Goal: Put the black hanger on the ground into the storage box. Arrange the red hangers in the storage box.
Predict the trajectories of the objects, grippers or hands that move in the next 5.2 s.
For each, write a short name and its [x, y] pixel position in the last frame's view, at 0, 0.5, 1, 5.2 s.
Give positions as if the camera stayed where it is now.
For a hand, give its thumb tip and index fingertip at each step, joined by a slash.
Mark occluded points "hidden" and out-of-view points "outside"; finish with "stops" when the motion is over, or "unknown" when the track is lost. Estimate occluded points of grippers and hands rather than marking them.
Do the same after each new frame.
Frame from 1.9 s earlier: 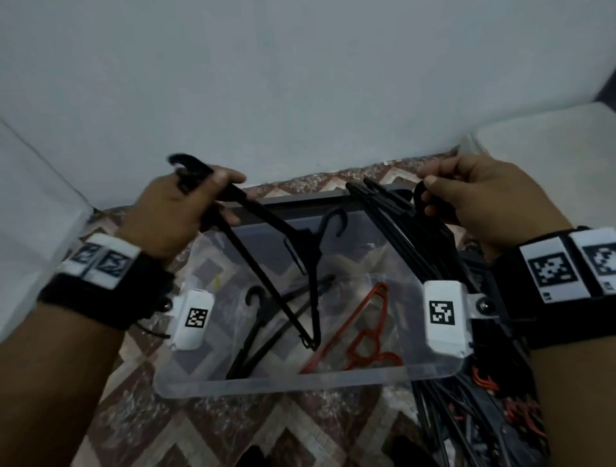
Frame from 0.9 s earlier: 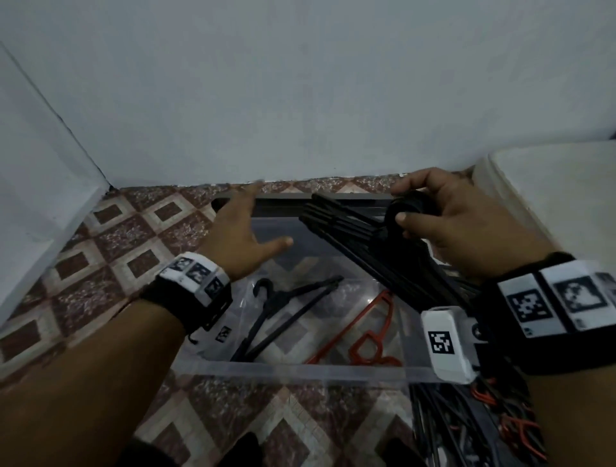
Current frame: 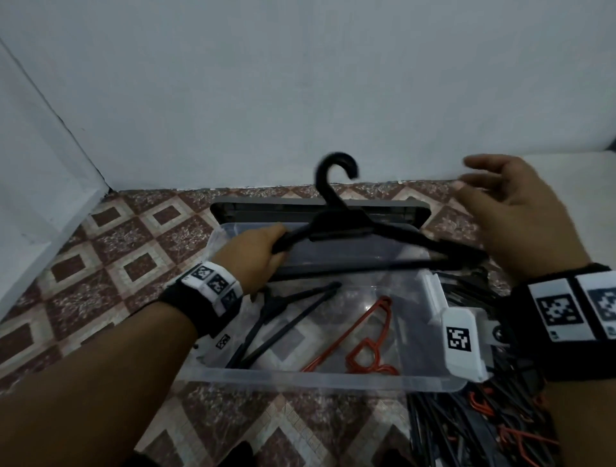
stack of black hangers: [356, 236] [405, 159] [397, 159] hidden
left hand: [289, 247]/[287, 243] [357, 249]/[377, 237] [348, 263]/[346, 260] unknown
right hand: [452, 183]/[463, 159] [337, 258]/[339, 212] [365, 252]/[434, 132] unknown

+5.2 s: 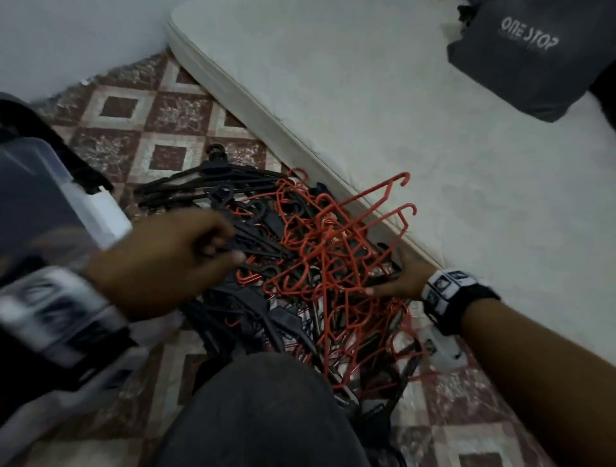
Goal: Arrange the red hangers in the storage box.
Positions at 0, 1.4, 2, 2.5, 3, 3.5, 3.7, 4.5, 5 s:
thin black hanger: hidden [398, 179] hidden hidden hidden outside outside outside outside

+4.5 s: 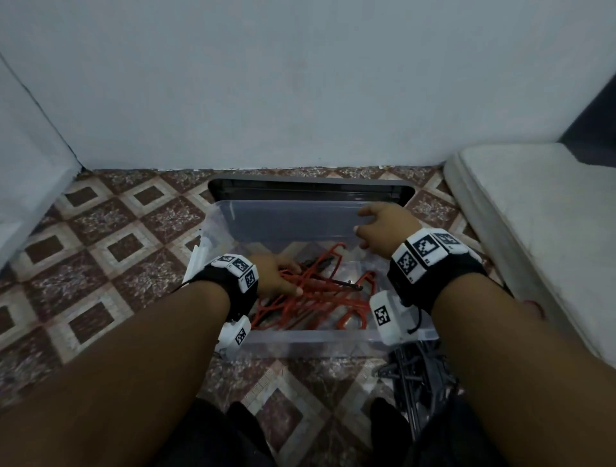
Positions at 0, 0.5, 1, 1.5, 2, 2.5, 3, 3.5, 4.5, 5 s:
tangled bunch of red hangers: [313, 299] [312, 294] [326, 297] [323, 284] [326, 273] [318, 282] [322, 286] [327, 284] [347, 298] [334, 303]
red plastic hanger: hidden hidden hidden [308, 243] [315, 212] [302, 223] [303, 267] [301, 276] [374, 182] [385, 176]
left hand: [302, 294]/[297, 278] [279, 315]/[264, 312] [304, 314]/[317, 284] [306, 231]/[296, 238] [309, 168]/[309, 180] [294, 180]/[290, 178] [317, 238]/[316, 229] [300, 218]/[293, 228] [321, 320]/[316, 320] [295, 294]/[288, 288]
right hand: [356, 228]/[357, 210] [353, 225]/[352, 214] [360, 227]/[357, 217] [365, 224]/[361, 216] [348, 243]/[349, 226] [355, 255]/[337, 259] [357, 252]/[338, 259] [355, 243]/[337, 250] [416, 179]/[399, 176] [425, 174]/[409, 170]

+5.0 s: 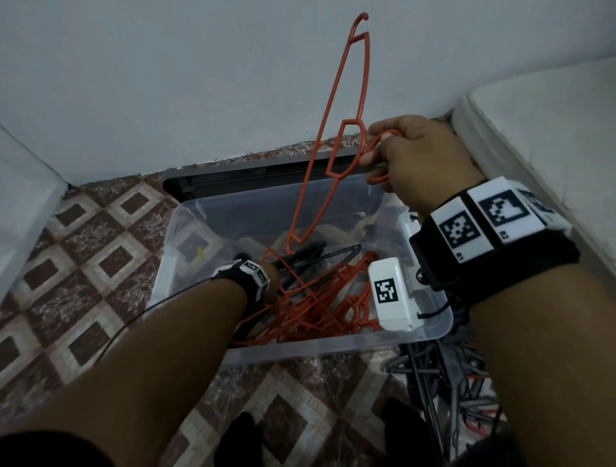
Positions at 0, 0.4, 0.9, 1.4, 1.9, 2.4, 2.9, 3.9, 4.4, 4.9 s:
tangled bunch of red hangers: [313, 306] [313, 306] [314, 306] [312, 293] [283, 294] [274, 278] [254, 299] [265, 306] [277, 304] [276, 309]
red plastic hanger: [337, 144] [344, 144] [340, 150] [346, 145] [361, 134] [359, 138] [395, 193] [336, 194] [287, 182] [287, 190]
red plastic hanger: hidden hidden hidden hidden hidden [267, 259] [221, 250] [293, 221] [271, 200] [270, 204]
right hand: [390, 132]/[367, 130] [394, 135]/[373, 132] [390, 139]/[369, 139] [398, 135]/[377, 131] [412, 126]/[392, 121] [412, 128]/[390, 124] [404, 143]/[382, 133] [337, 142]/[343, 158] [323, 122]/[315, 143] [328, 129]/[320, 153]

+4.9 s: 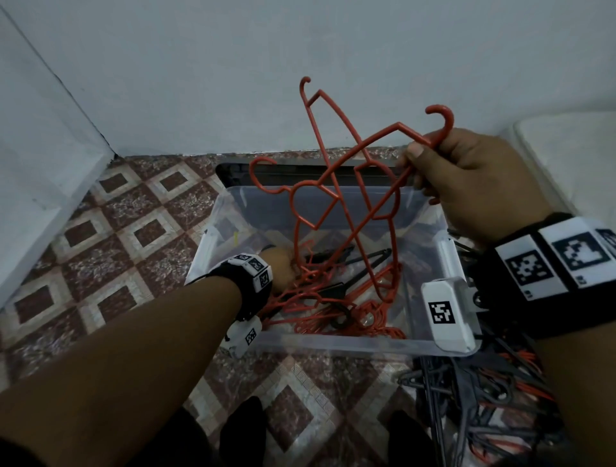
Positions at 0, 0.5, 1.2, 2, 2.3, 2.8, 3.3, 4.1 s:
tangled bunch of red hangers: [313, 300] [318, 303] [312, 297] [312, 297] [312, 297] [312, 297] [339, 309] [305, 302]
red plastic hanger: [361, 191] [378, 192] [390, 181] [442, 226] [397, 226] [407, 231] [419, 233] [412, 228]
red plastic hanger: [342, 200] [349, 201] [360, 178] [277, 183] [309, 233] [400, 233] [409, 239] [406, 232]
left hand: [295, 267]/[291, 272] [314, 265]/[294, 273] [306, 187]/[290, 190] [286, 170]/[290, 167] [321, 218]/[325, 216] [327, 224]/[319, 222] [341, 295]/[330, 296] [356, 163]/[361, 161]
right hand: [414, 140]/[400, 161] [415, 142]/[406, 164] [455, 126]/[435, 145] [449, 150]/[425, 164] [412, 177]/[394, 185] [404, 180]/[394, 179] [432, 181]/[414, 188] [371, 179]/[373, 165]

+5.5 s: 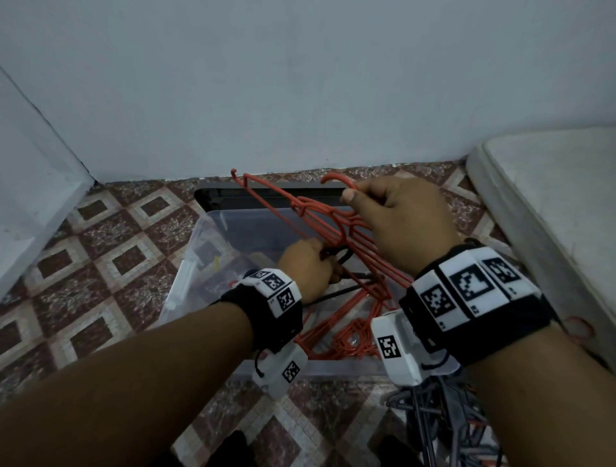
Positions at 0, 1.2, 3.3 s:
red plastic hanger: [351, 236] [370, 238] [378, 236]
red plastic hanger: [346, 239] [366, 243] [370, 239]
red plastic hanger: [318, 226] [357, 248] [325, 246]
thin black hanger: [342, 279] [329, 284] [340, 274]
left hand: [333, 255]/[337, 257] [310, 233]/[303, 231] [311, 265]/[310, 261]
right hand: [350, 188]/[350, 206] [358, 187]/[352, 192] [371, 166]/[366, 202]

